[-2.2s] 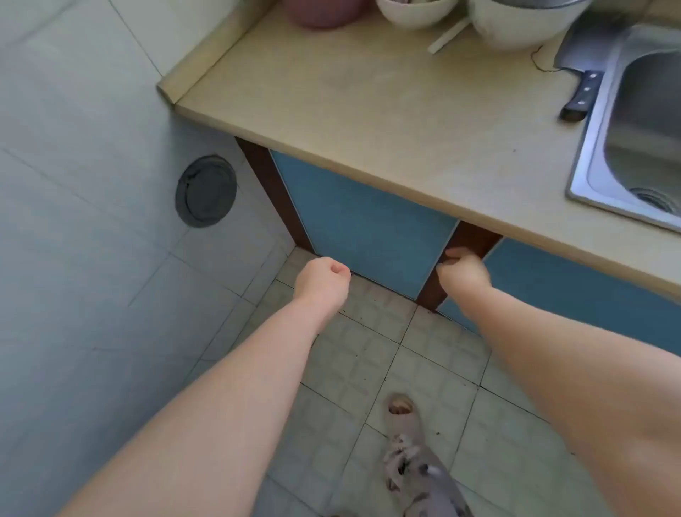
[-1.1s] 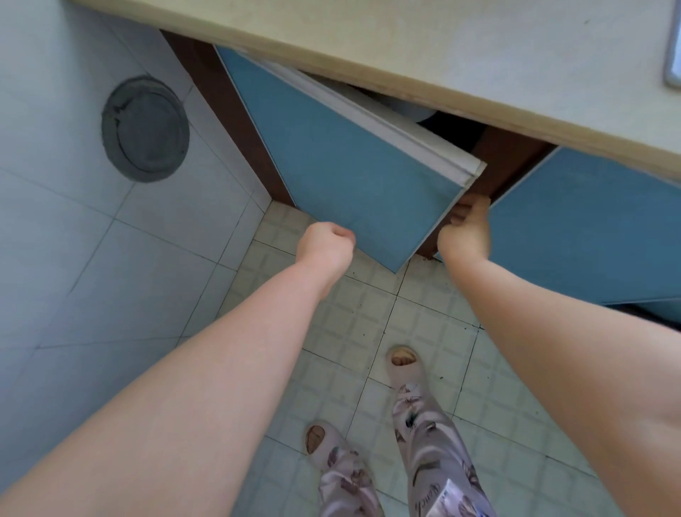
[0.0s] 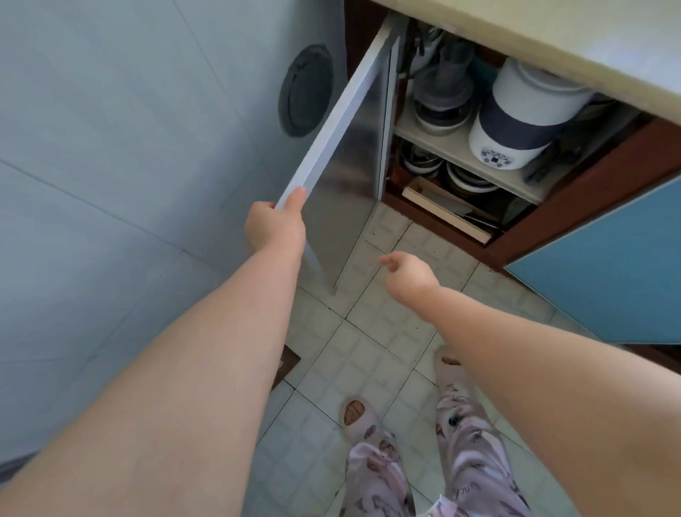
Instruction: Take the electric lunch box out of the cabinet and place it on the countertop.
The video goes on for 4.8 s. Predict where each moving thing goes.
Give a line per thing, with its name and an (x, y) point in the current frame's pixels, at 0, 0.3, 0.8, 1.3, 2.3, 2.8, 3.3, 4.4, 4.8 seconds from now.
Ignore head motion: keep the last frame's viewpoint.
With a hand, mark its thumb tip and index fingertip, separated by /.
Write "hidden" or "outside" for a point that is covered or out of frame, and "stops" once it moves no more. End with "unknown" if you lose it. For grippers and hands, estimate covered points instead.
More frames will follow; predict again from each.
blue cabinet door: (343, 165) (320, 159) (383, 157) stops
gray power cord: (547, 163) (547, 163) (547, 163) (547, 163) (547, 163) (541, 169) (522, 185) (540, 171) (543, 156)
left hand: (296, 187)/(288, 209) (264, 213)/(279, 228) (389, 214)/(398, 231) (450, 180)/(459, 193) (458, 148)/(467, 153) (474, 166)/(480, 172) (501, 189)/(504, 192) (477, 129)/(479, 138) (492, 100)/(498, 109)
right hand: (398, 275)/(379, 256) (415, 275)/(400, 258) (504, 271)/(489, 250) (525, 225)/(515, 213) (522, 182)/(541, 161) (519, 186)/(528, 178) (518, 199)/(514, 191) (537, 152)/(536, 157) (556, 128)/(542, 132)

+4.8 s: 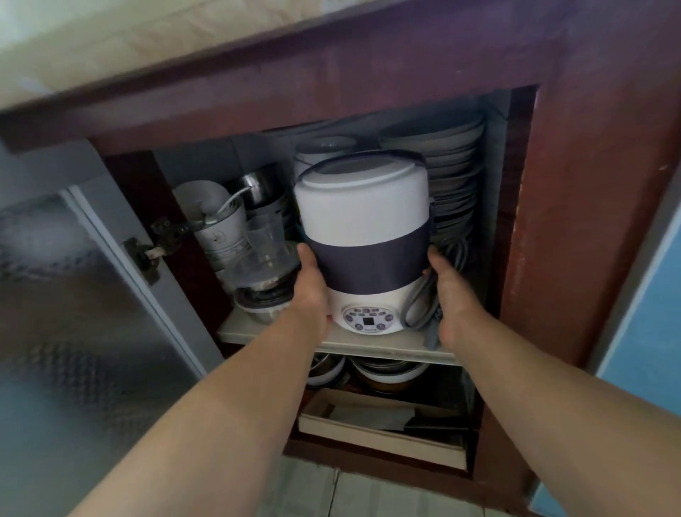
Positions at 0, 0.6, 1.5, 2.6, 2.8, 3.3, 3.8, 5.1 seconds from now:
white and purple electric lunch box: (367, 243) (351, 253) hidden hidden hidden hidden hidden hidden
left hand: (308, 241)/(337, 256) (274, 248)/(307, 260) unknown
right hand: (420, 245)/(410, 260) (416, 254)/(407, 279) unknown

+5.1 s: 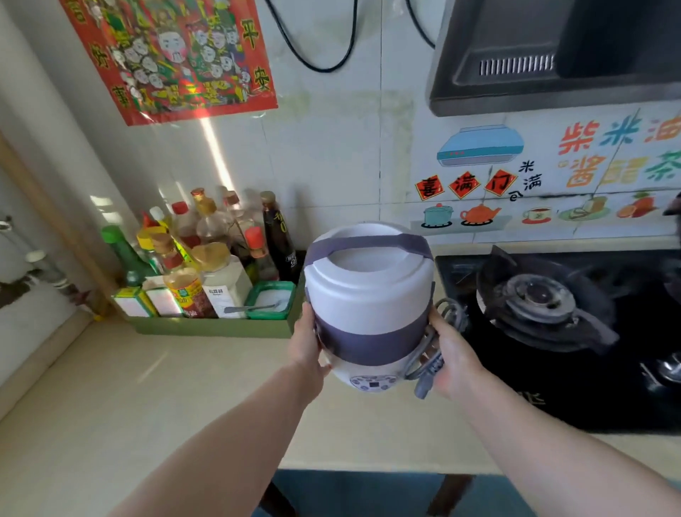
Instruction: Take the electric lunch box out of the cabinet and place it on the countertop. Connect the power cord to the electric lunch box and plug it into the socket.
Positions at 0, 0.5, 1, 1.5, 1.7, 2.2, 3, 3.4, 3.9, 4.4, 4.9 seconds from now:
gray power cord: (436, 343) (430, 332) (454, 350) (402, 403) (366, 411) (271, 448) (151, 485) (128, 435) (90, 480) (115, 508) outside
left hand: (309, 300)/(322, 306) (324, 293)/(334, 299) (330, 312)/(334, 328) (369, 389)/(356, 405) (347, 402)/(327, 418) (238, 450)/(235, 460) (10, 515)/(29, 490) outside/(19, 433) (0, 469)/(30, 441) (55, 487)/(93, 476) outside
right hand: (421, 303)/(405, 320) (420, 300)/(405, 309) (435, 320)/(431, 335) (380, 378)/(380, 389) (352, 365)/(346, 388) (275, 396)/(253, 427) (259, 442)/(251, 460) (191, 448)/(203, 447) (104, 474)/(103, 477) (237, 460)/(232, 455) (229, 487)/(217, 470)

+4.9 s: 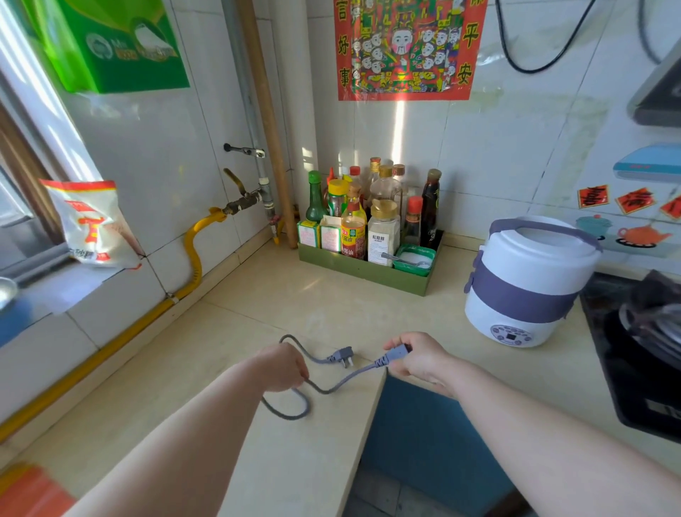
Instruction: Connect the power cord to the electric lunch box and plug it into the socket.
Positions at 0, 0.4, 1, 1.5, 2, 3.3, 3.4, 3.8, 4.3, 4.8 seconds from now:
white and purple electric lunch box: (529, 282) (529, 282) (529, 282) (529, 282) (527, 279) (537, 280) (541, 278) (545, 278) (562, 270) (561, 268)
gray power cord: (317, 378) (324, 401) (354, 389) (438, 358) (445, 327) (467, 350) (468, 356) (468, 365) (467, 375) (447, 373)
left hand: (297, 379)/(302, 384) (355, 340)/(348, 335) (391, 313)/(392, 322) (462, 273)/(464, 278) (459, 242)/(453, 246) (476, 265)/(485, 270) (475, 267)/(478, 271) (480, 269)/(483, 276) (487, 286)/(487, 291) (463, 301)/(461, 296)
right hand: (393, 367)/(385, 352) (371, 333)/(371, 320) (420, 329)/(422, 315) (556, 324)/(554, 311) (561, 313)/(552, 307) (601, 272)/(573, 288) (602, 264)/(570, 272) (599, 278)/(567, 285) (630, 256)/(588, 262) (527, 324)/(516, 316)

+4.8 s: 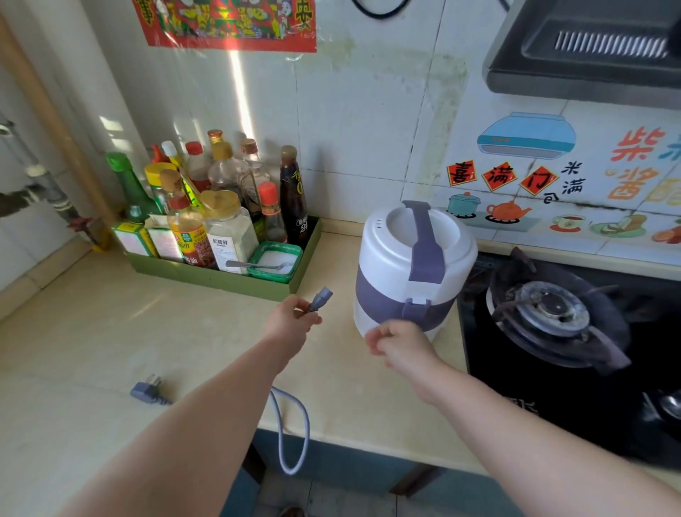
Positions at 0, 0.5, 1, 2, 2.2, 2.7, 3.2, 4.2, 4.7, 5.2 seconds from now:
white and purple electric lunch box: (413, 275) (408, 279) (410, 278) (414, 280) (413, 280) (422, 282) (425, 283) (430, 286) stops
gray power cord: (293, 419) (286, 386) (292, 391) (296, 386) (304, 390) (307, 395) (307, 401) (312, 407) (316, 406) (311, 403)
left hand: (317, 318)/(312, 315) (313, 291)/(311, 287) (320, 307)/(322, 299) (322, 319)/(327, 309) (323, 318)/(334, 315) (331, 323)/(344, 319) (334, 328)/(346, 322) (335, 329)/(347, 326) (355, 321)/(356, 320) (343, 323)/(341, 322)
right hand: (380, 345)/(364, 341) (402, 223)/(420, 210) (426, 235)/(420, 204) (383, 219)/(388, 208) (369, 226)/(386, 213) (375, 240)/(389, 217) (375, 240)/(387, 214) stops

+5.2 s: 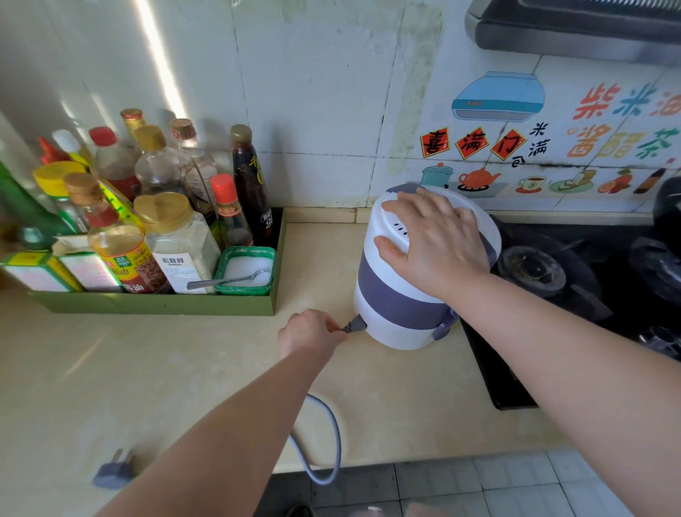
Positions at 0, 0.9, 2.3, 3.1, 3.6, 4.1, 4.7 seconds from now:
white and purple electric lunch box: (421, 271) (420, 270) (408, 268) stops
gray power cord: (325, 426) (329, 424) (250, 434) (160, 487) (257, 423) (311, 372) (310, 357)
left hand: (342, 329)/(338, 327) (337, 326)/(341, 328) (153, 480)/(127, 503) outside (177, 339)/(158, 332) (356, 307)/(367, 318) (357, 296)/(355, 297)
right hand: (379, 235)/(386, 200) (378, 249)/(383, 199) (300, 395)/(265, 390) (271, 409)/(242, 396) (373, 366)/(339, 382) (487, 298)/(472, 302) (472, 238)/(460, 252)

